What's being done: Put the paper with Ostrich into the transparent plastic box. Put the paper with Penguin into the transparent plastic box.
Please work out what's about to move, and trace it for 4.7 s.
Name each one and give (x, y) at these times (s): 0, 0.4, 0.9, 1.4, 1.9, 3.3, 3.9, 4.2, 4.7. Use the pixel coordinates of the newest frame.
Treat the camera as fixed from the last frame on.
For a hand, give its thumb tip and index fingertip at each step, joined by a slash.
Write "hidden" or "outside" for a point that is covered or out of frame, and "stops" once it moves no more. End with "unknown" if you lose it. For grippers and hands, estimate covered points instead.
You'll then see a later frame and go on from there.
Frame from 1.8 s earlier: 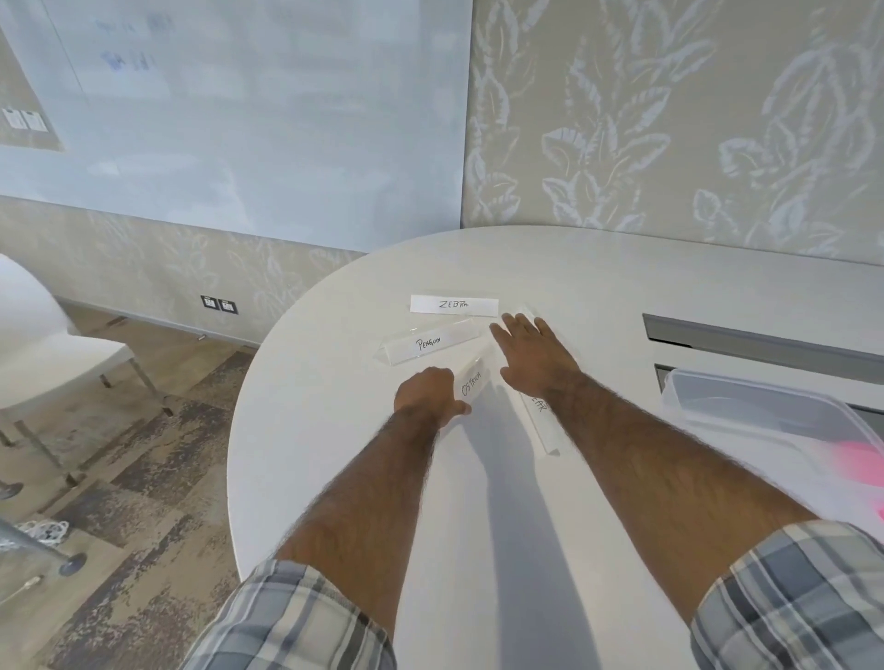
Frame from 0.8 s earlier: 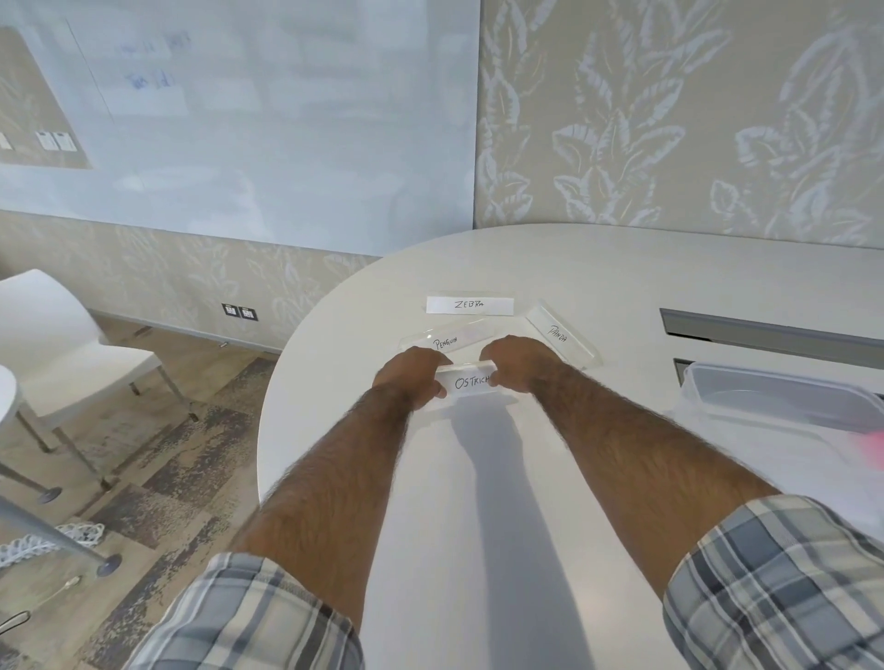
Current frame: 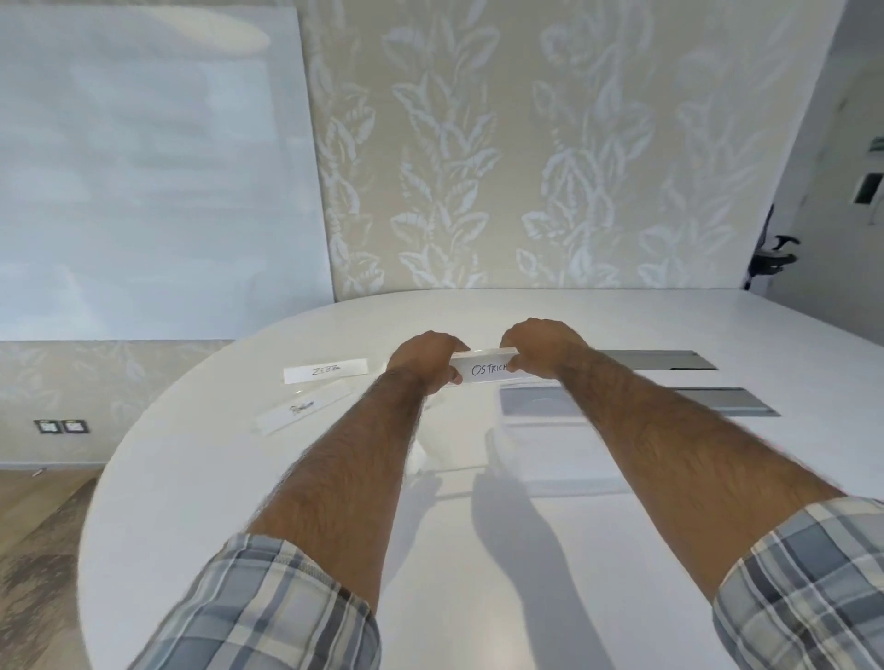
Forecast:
Ostrich paper name card: (486, 367) (568, 381) (569, 401) (563, 422) (562, 430) stops
left hand: (456, 379)/(468, 352) (537, 394)/(547, 370) (539, 408)/(550, 388) (532, 419)/(542, 405) (529, 423)/(538, 411) (454, 382)/(428, 351) (291, 410)/(275, 385) (276, 413)/(265, 397) (282, 416)/(274, 408)
right hand: (514, 366)/(509, 354) (594, 377)/(588, 363) (592, 400)/(586, 385) (587, 418)/(583, 407) (586, 425)/(580, 411) (492, 374)/(490, 341) (351, 377)/(352, 349) (336, 392)/(330, 359) (331, 389)/(327, 375)

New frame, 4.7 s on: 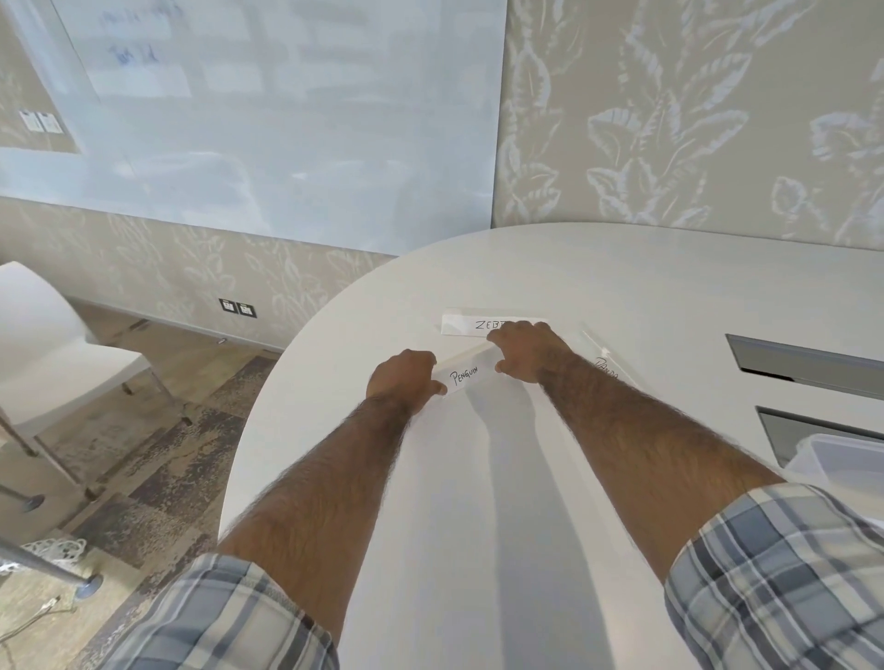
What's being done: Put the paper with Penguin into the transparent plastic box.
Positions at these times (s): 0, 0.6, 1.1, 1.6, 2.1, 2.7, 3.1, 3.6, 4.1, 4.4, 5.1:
Penguin paper name card: (463, 373) (472, 380) (527, 356) (776, 394) outside outside outside outside outside stops
left hand: (439, 389)/(428, 374) (440, 389)/(445, 375) (492, 367)/(495, 341) (731, 413)/(728, 382) outside outside outside outside/(882, 548) (876, 552)/(883, 579) outside (664, 426)/(670, 393)
right hand: (501, 362)/(496, 339) (515, 368)/(506, 354) (577, 338)/(567, 325) (866, 380)/(840, 357) outside outside outside outside outside outside (842, 466)/(841, 436)

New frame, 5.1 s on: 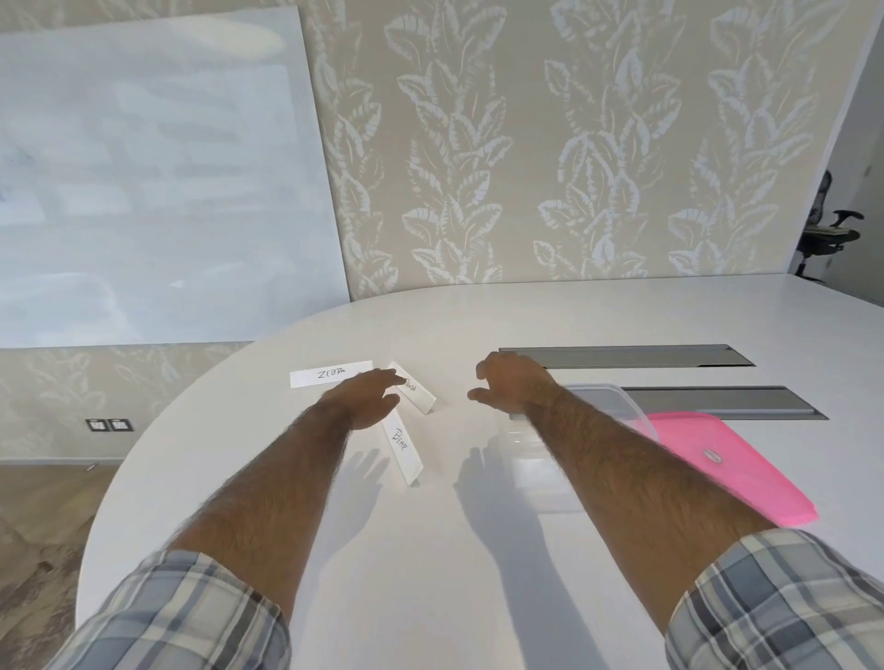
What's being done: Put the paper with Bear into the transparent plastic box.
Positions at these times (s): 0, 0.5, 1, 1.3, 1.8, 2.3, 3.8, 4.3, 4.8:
Bear paper name card: (399, 441) (399, 441) (398, 441) (399, 446) (395, 446) (394, 430) (571, 409) (569, 422) (571, 434)
left hand: (392, 395)/(403, 378) (367, 430)/(392, 396) (366, 428)/(394, 400) (372, 437)/(395, 406) (358, 450)/(377, 432) (358, 439)/(374, 421) (532, 417)/(533, 393) (531, 431)/(534, 407) (532, 438)/(534, 414)
right hand: (472, 391)/(484, 378) (399, 439)/(428, 423) (398, 457)/(416, 439) (417, 453)/(412, 428) (419, 453)/(424, 432) (424, 434)/(427, 415) (609, 406)/(593, 385) (607, 420)/(593, 402) (608, 427)/(594, 413)

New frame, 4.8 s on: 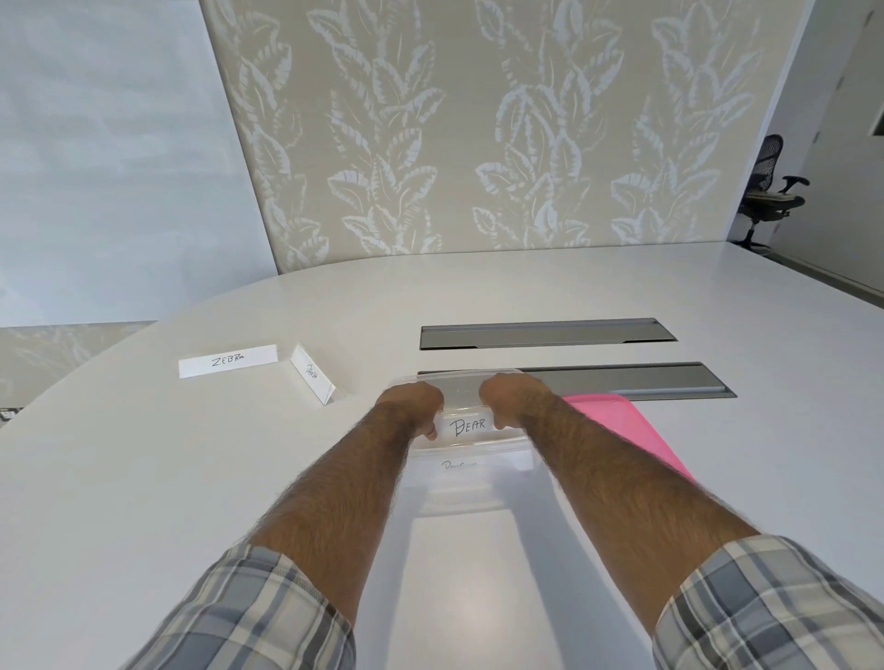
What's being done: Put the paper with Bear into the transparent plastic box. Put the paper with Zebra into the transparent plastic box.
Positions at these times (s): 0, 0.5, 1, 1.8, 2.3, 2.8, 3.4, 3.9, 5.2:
Zebra paper name card: (228, 361) (228, 361) (228, 361) (228, 361) (228, 361) (228, 361) (230, 359) (229, 371) (260, 349)
left hand: (428, 433)/(435, 405) (423, 434)/(432, 408) (431, 415)/(434, 404) (244, 375)/(227, 334) (146, 363)/(139, 329) (164, 354)/(163, 329) (197, 373)/(207, 340) (196, 377)/(207, 356) (211, 357)/(226, 338)
right hand: (509, 417)/(497, 402) (507, 418)/(496, 404) (500, 400)/(494, 391) (307, 368)/(330, 318) (219, 338)/(243, 302) (232, 337)/(249, 309) (246, 350)/(263, 340) (254, 359)/(259, 347) (306, 341)/(302, 328)

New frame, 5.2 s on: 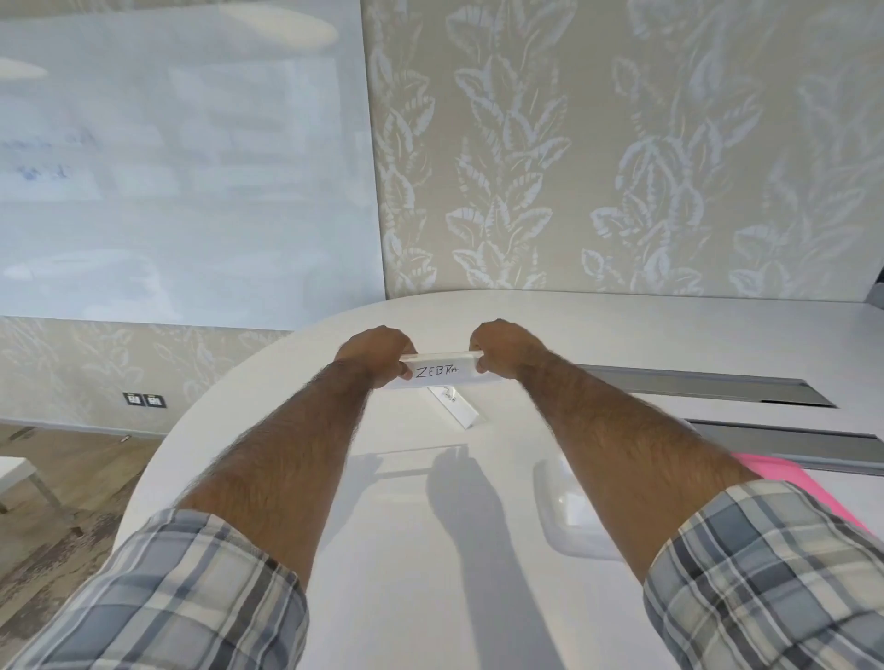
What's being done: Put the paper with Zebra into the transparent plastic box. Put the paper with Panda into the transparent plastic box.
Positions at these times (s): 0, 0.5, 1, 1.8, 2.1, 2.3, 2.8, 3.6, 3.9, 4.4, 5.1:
Zebra paper name card: (437, 370) (593, 413) (643, 466) (639, 485) (636, 493) (638, 498) (635, 507) hidden hidden hidden (639, 507)
left hand: (404, 374)/(413, 357) (568, 424)/(570, 402) (610, 468)/(611, 443) (601, 482)/(598, 465) (598, 480)/(594, 467) (594, 477)/(593, 472) (595, 478)/(598, 469) (478, 388)/(477, 360) (415, 377)/(420, 351) (400, 379)/(410, 353) (407, 392)/(420, 364)
right hand: (484, 368)/(478, 355) (658, 417)/(644, 394) (709, 469)/(693, 445) (701, 489)/(684, 467) (700, 482)/(691, 480) (706, 479)/(709, 482) (687, 483)/(676, 473) (573, 414)/(581, 393) (495, 403)/(509, 382) (460, 397)/(476, 392) (464, 409)/(463, 398)

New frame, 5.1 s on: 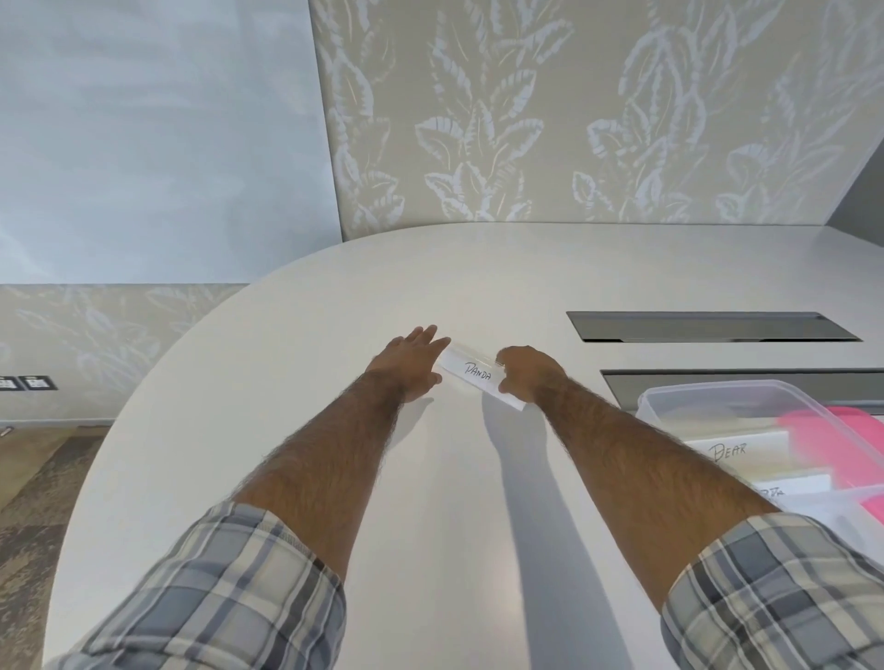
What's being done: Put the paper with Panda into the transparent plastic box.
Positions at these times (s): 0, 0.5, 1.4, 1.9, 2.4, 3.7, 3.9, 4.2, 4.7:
Panda paper name card: (479, 373) (481, 394) (525, 387) (705, 387) (766, 395) (718, 426) (714, 431) (711, 437) (713, 445)
left hand: (436, 372)/(446, 333) (443, 399)/(448, 374) (489, 408)/(490, 375) (682, 417)/(671, 377) (744, 418)/(730, 376) (682, 426)/(678, 414) (678, 429)/(674, 420) (676, 436)/(673, 424) (683, 442)/(680, 427)
right hand: (510, 387)/(502, 371) (522, 398)/(507, 378) (586, 389)/(563, 360) (796, 390)/(760, 361) (862, 403)/(824, 370) (796, 422)/(762, 403) (795, 423)/(761, 406) (792, 424)/(756, 409) (793, 434)/(765, 423)

